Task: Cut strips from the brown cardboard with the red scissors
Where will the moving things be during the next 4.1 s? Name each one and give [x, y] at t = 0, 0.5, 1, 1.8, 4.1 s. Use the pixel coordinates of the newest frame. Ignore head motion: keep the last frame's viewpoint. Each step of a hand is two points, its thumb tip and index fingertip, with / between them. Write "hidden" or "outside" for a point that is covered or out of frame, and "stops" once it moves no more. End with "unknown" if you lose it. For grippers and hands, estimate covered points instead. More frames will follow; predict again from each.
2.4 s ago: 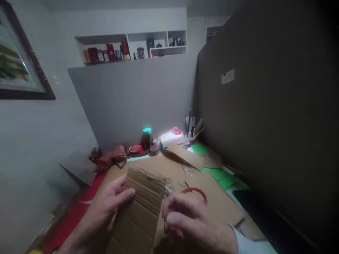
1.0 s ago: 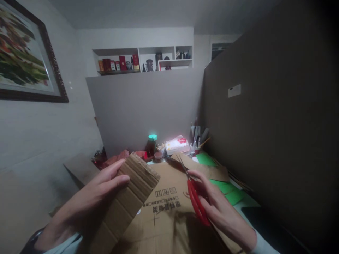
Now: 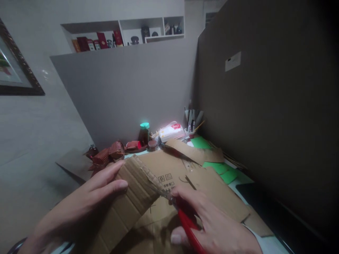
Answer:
rectangular brown cardboard piece: [124, 205] [125, 206] [125, 207] [140, 192] [114, 200]
red-handled scissors: [183, 215] [183, 218] [181, 213] [189, 191] [189, 214]
left hand: [130, 175]/[133, 162] [131, 173]/[141, 161] [137, 174]/[145, 163] [144, 170]/[144, 159] [163, 186]/[163, 208]
right hand: [168, 240]/[170, 213] [169, 229]/[169, 213] [171, 212]/[173, 218] [175, 186]/[179, 190] [167, 198]/[169, 211]

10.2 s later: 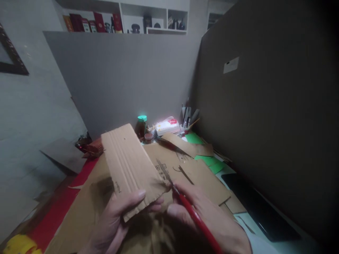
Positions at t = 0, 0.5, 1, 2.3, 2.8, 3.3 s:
rectangular brown cardboard piece: [131, 169] [140, 173] [127, 184] [79, 191] stops
red-handled scissors: [185, 203] [179, 186] [176, 199] [165, 203] stops
left hand: [147, 190]/[148, 185] [139, 180]/[140, 178] [132, 173]/[140, 174] [135, 177]/[132, 173] [138, 177]/[129, 174] [136, 175]/[124, 170]
right hand: [165, 211]/[165, 201] [164, 186]/[163, 175] [165, 195]/[149, 189] [148, 212]/[153, 202] [150, 203]/[153, 200] [154, 201]/[160, 209]

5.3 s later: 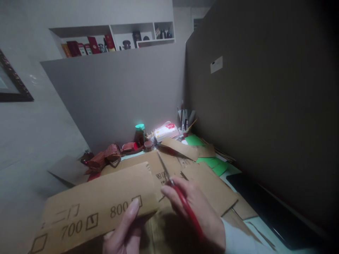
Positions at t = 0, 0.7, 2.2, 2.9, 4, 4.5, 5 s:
rectangular brown cardboard piece: [98, 210] [118, 195] [108, 186] [120, 182] [143, 191] [137, 185] [130, 184]
red-handled scissors: [179, 194] [184, 177] [166, 216] [175, 205] [193, 178] [204, 184] [204, 184]
left hand: [142, 204]/[136, 201] [152, 206]/[141, 189] [114, 192]/[117, 187] [126, 192]/[124, 183] [138, 193]/[136, 188] [131, 192]/[132, 187] [123, 191]/[126, 185]
right hand: [161, 186]/[170, 199] [166, 186]/[170, 172] [151, 234]/[166, 225] [161, 200]/[174, 213] [191, 186]/[192, 176] outside outside

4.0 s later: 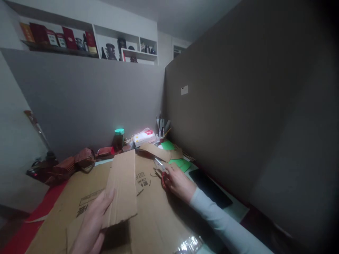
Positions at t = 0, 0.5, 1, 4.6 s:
rectangular brown cardboard piece: [122, 187] [116, 184] [109, 183] [115, 208]
left hand: [118, 189]/[116, 185] [110, 190]/[111, 186] [102, 190]/[105, 185] [96, 216]/[98, 214]
right hand: [163, 181]/[164, 174] [161, 248]/[159, 230] [195, 235]/[190, 238] [156, 170]/[155, 164]

